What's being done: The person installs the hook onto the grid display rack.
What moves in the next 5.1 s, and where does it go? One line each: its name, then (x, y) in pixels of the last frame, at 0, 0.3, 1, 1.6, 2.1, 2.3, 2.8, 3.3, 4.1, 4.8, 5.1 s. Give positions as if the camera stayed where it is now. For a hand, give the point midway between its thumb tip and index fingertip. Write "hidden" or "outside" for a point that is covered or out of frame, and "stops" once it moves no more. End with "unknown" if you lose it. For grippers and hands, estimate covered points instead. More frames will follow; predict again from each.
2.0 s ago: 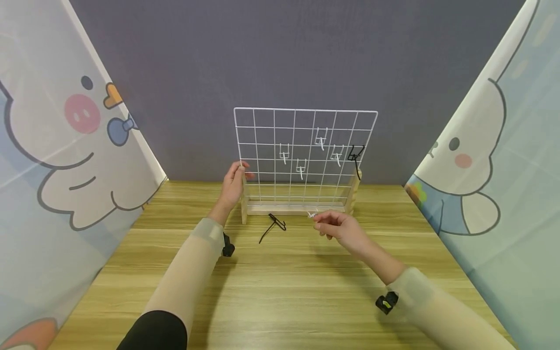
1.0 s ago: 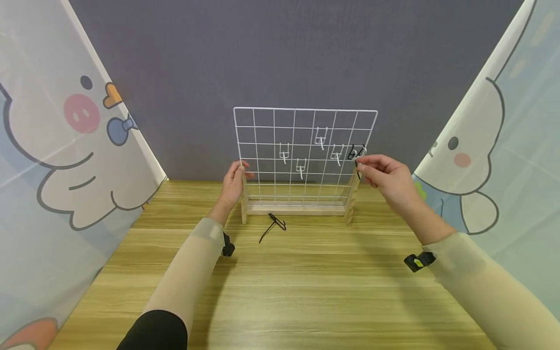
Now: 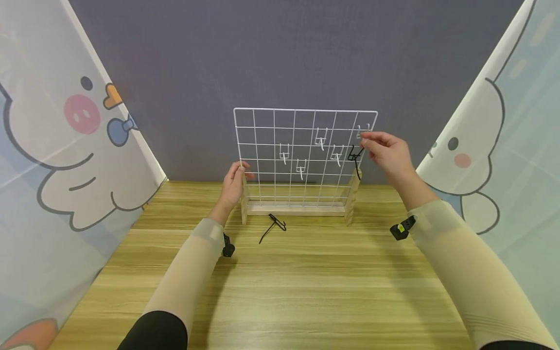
right hand: (365, 136) (362, 136) (362, 139) (365, 138) (370, 147) (372, 154) (359, 179) (330, 207) (303, 221) (286, 220) (285, 223)

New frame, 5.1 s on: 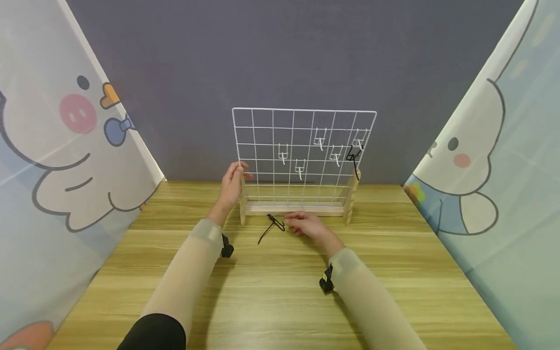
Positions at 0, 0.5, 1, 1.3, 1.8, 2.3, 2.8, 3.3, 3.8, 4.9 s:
long black wire hook: (273, 225) (273, 224) (273, 226) (276, 229) stops
right hand: (284, 224) (280, 226) (281, 226) (282, 225) (282, 226) (282, 226) (289, 231) (279, 242) stops

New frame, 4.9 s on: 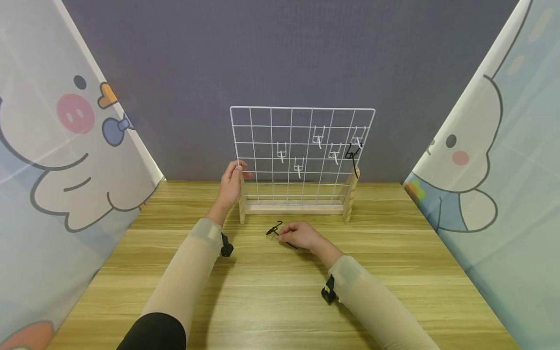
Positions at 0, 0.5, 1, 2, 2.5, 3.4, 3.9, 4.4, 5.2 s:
long black wire hook: (276, 231) (277, 231) (278, 230) (268, 200) (264, 167) (264, 136) (261, 135) stops
right hand: (277, 240) (278, 240) (279, 239) (267, 208) (261, 174) (257, 139) (253, 137) (251, 141) (253, 144)

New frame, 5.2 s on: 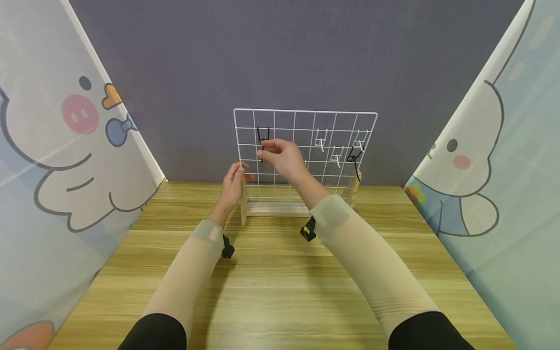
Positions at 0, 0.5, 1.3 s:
right hand: (257, 146) (266, 158) (301, 202)

